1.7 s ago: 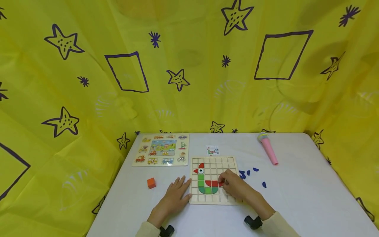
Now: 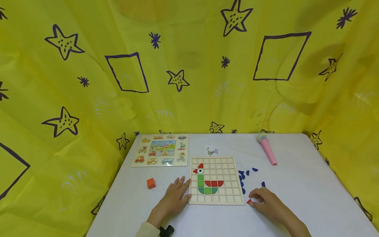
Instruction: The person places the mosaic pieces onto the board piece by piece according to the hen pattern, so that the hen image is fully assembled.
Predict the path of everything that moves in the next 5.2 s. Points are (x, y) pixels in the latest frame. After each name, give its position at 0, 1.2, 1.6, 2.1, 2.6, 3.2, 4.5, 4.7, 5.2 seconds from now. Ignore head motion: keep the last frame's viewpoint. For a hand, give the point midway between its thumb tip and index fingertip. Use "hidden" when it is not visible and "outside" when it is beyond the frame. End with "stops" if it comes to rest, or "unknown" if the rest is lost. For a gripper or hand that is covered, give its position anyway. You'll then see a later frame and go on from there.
red triangle mosaic piece: (249, 202) (232, 193) (212, 196) (207, 198) stops
right hand: (252, 203) (236, 195) (215, 198) (210, 201) (210, 199) (211, 199) (251, 175) (252, 175) (257, 176)

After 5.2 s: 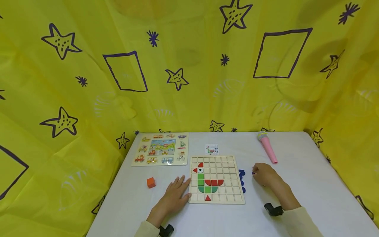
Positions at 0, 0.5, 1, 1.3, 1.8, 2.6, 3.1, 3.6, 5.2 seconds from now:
blue semicircle mosaic piece: (253, 173) (254, 175) (252, 173) (239, 171) (221, 172) (220, 175) stops
right hand: (258, 174) (257, 177) (254, 176) (241, 174) (223, 175) (222, 176) (222, 177) (224, 177) (220, 176)

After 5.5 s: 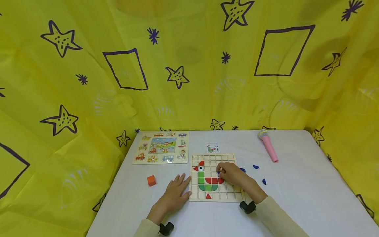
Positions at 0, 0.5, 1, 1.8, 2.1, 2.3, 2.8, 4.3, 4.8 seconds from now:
right hand: (220, 175) (222, 176) (226, 174) (224, 182) (225, 182) (231, 175) (243, 169) (250, 167) (250, 167)

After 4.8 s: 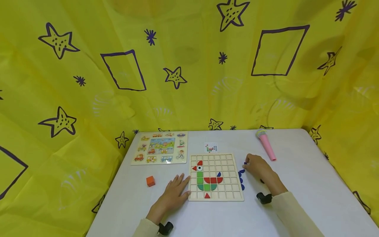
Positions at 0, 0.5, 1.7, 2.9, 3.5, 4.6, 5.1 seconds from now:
blue semicircle mosaic piece: (245, 163) (247, 163) (226, 167) stops
right hand: (248, 166) (248, 166) (227, 170) (228, 169) (227, 168) (256, 166) (231, 167)

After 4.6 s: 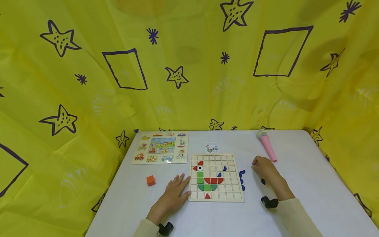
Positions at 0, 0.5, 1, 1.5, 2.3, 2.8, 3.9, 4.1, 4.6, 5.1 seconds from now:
blue semicircle mosaic piece: (255, 166) (255, 166) (255, 166) (255, 166) hidden hidden (257, 167) (255, 169) (236, 171) (226, 173)
right hand: (256, 167) (232, 168) (227, 169) (228, 169) (251, 162) (258, 166) (259, 170) (258, 171) (238, 173) (229, 176)

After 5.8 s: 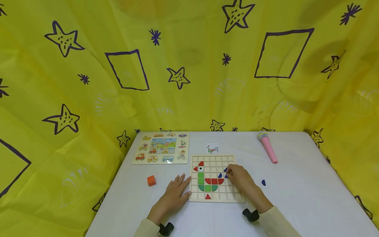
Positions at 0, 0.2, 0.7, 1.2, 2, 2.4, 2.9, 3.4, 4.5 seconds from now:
blue semicircle mosaic piece: (264, 182) (264, 182) hidden hidden (268, 182) (266, 182) (259, 182) (235, 181) (228, 181)
right hand: (230, 176) (233, 175) (262, 179) (268, 183) (271, 183) (269, 182) (261, 184) (237, 184) (230, 183)

